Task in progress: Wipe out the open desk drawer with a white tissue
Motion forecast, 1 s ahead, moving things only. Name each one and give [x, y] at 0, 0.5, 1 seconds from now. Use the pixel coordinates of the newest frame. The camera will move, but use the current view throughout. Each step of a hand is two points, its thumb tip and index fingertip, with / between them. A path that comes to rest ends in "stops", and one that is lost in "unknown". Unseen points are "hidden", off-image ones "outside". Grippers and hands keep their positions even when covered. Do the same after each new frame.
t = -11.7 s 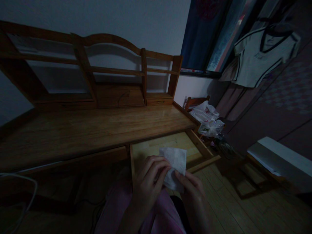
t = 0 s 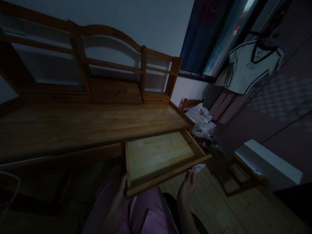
white tissue: [197, 168] [191, 173] [194, 170]
right hand: [190, 172]/[193, 167] [188, 174]/[188, 170] [192, 174]/[191, 169]

